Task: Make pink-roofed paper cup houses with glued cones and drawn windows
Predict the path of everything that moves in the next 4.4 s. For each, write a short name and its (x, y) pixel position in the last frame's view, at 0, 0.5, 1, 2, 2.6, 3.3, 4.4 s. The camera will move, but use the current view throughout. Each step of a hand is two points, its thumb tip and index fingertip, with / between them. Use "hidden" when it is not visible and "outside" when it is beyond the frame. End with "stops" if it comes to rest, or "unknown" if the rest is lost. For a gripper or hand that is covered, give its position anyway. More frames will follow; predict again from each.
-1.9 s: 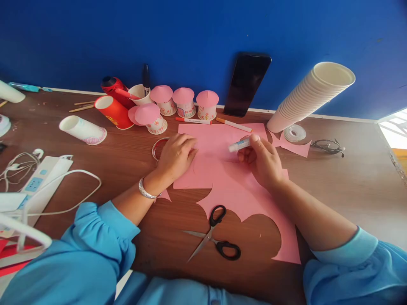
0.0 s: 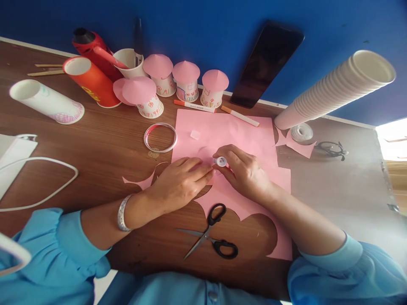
white glue stick: (220, 162) (233, 149) (225, 158) (233, 155) (231, 158) (254, 142) (263, 150)
small clear glue cap: (195, 135) (195, 135) (195, 135) (195, 135) (195, 135) (195, 135) (218, 139)
left hand: (205, 177)/(213, 173) (204, 177)/(213, 174) (204, 177)/(213, 173) (204, 177)/(212, 174) (204, 177)/(213, 174) (203, 176)/(210, 175) (219, 144)/(220, 133)
right hand: (219, 161)/(215, 161) (226, 151)/(225, 150) (220, 159)/(220, 158) (226, 157)/(227, 156) (226, 159)/(226, 158) (241, 146)/(244, 142) (262, 151)/(258, 146)

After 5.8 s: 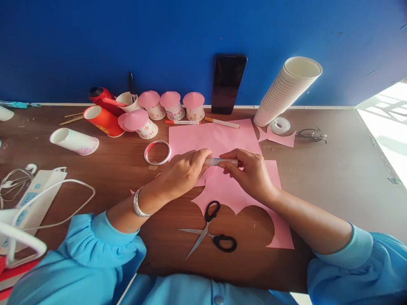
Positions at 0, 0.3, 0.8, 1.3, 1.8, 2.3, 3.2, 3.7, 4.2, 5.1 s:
white glue stick: (222, 162) (232, 140) (224, 132) stops
small clear glue cap: (208, 162) (219, 139) (214, 131) stops
pink paper circle roof: (210, 171) (210, 171) (210, 171) (204, 165) (217, 154) (216, 166) (216, 171) (216, 174) (217, 173) (215, 179)
left hand: (209, 162)/(212, 153) (197, 159)/(196, 143) (198, 170)/(194, 155) (202, 167)/(198, 154) (213, 159)/(205, 153) (211, 154)/(203, 159) (217, 166)/(202, 168) (218, 170)/(202, 170) (217, 168)/(209, 158) (223, 174)/(210, 179)
right hand: (218, 161)/(219, 161) (229, 142)/(230, 138) (223, 156)/(220, 150) (216, 171)/(216, 159) (227, 156)/(228, 158) (223, 162)/(228, 168) (219, 171)/(222, 176) (217, 174)/(221, 179) (223, 166)/(227, 182) (216, 176)/(220, 183)

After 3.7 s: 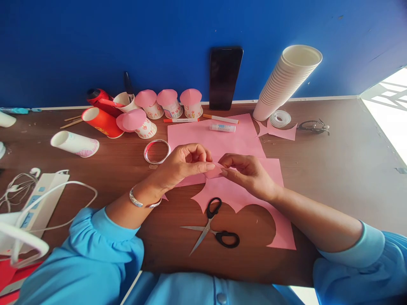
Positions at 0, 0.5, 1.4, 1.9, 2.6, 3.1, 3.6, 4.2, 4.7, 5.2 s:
white glue stick: (223, 128) (223, 128) (223, 128) (223, 128) (223, 128) (223, 128) (223, 127) (227, 136) (222, 148) (220, 143)
small clear glue cap: (212, 127) (212, 127) (212, 127) (212, 127) (212, 127) (212, 127) (215, 125) (218, 132) (205, 147) (203, 143)
pink paper circle roof: (214, 169) (215, 169) (214, 175) (214, 174) (215, 172) (215, 166) (207, 161) stops
left hand: (216, 166)/(200, 167) (216, 164)/(207, 154) (223, 170)/(209, 176) (220, 169)/(206, 175) (215, 161)/(213, 163) (209, 158)/(207, 159) (204, 151)/(201, 153) (205, 144)/(203, 132) (213, 154)/(207, 144) (207, 144)/(205, 144)
right hand: (216, 170)/(221, 175) (222, 162)/(227, 178) (215, 172)/(220, 179) (215, 170)/(219, 176) (220, 166)/(222, 173) (223, 158)/(222, 159) (224, 129)/(220, 127) (225, 139)/(222, 136) (218, 152)/(215, 145) (218, 146)/(215, 138)

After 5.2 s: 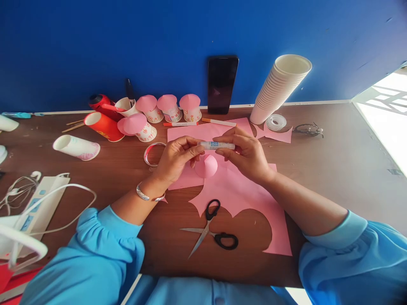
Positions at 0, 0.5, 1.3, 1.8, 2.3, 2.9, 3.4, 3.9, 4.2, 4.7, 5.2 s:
white glue stick: (218, 146) (249, 124) (233, 141) (231, 143) (227, 150) (241, 137) (237, 146) (228, 162) (226, 167) stops
small clear glue cap: (202, 146) (197, 144) (188, 140) stops
pink paper circle roof: (207, 166) (207, 166) (206, 167) (205, 165) (208, 161) (209, 156) (211, 157) (211, 159) (211, 157) stops
left hand: (205, 147)/(204, 147) (183, 132)/(180, 137) (205, 178)/(208, 151) (206, 175)/(202, 160) (213, 172)/(206, 154) (208, 160)/(204, 150) (215, 164)/(215, 163) (216, 161)/(217, 162) (216, 158)/(218, 164) (212, 157)/(213, 164) (212, 155)/(214, 163)
right hand: (216, 149)/(213, 141) (242, 131)/(243, 125) (232, 140)/(233, 144) (230, 142)/(229, 144) (226, 151)/(226, 154) (241, 136)/(239, 137) (229, 153)/(234, 147) (224, 164)/(224, 160) (224, 166)/(221, 162) (224, 169)/(218, 164) (225, 168)/(218, 165)

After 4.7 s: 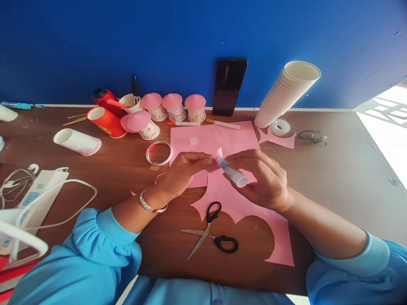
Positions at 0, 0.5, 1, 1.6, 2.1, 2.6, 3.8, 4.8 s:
white glue stick: (232, 172) (232, 171) (237, 171) (233, 174) (253, 132) (237, 143) (235, 147) (235, 147)
pink paper circle roof: (215, 159) (215, 158) (217, 160) (215, 167) (220, 163) (219, 165) (222, 175) (225, 164)
left hand: (218, 159)/(218, 166) (218, 157)/(218, 165) (219, 162)/(221, 166) (224, 168)/(227, 171) (219, 164)/(218, 170) (214, 160)/(211, 164) (214, 176)/(217, 175) (214, 166)/(213, 166)
right hand: (229, 172)/(224, 167) (230, 171)/(225, 167) (233, 169)/(228, 164) (230, 172)/(224, 168) (247, 135)/(253, 129) (237, 146)/(235, 142) (221, 172)/(222, 175) (230, 157)/(231, 160)

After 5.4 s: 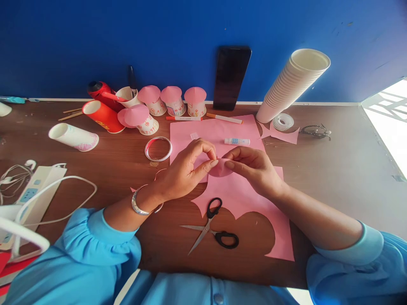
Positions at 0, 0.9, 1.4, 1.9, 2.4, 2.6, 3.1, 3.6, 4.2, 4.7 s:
pink paper circle roof: (221, 168) (219, 167) (219, 165) (221, 163) (220, 166) (220, 166) (219, 169) (218, 159) stops
left hand: (217, 160)/(214, 163) (218, 158)/(210, 157) (220, 159)/(216, 160) (220, 165)/(210, 171) (222, 165)/(214, 166) (222, 165)/(211, 169) (219, 159)/(206, 170) (208, 142)/(207, 156) (206, 140)/(209, 159) (213, 151)/(206, 159)
right hand: (223, 163)/(225, 165) (218, 176)/(221, 153) (218, 173)/(221, 155) (217, 174)/(221, 159) (222, 162)/(224, 167) (220, 164)/(223, 168) (223, 160)/(226, 169) (223, 163)/(227, 164) (225, 163)/(227, 165) (227, 160)/(227, 162)

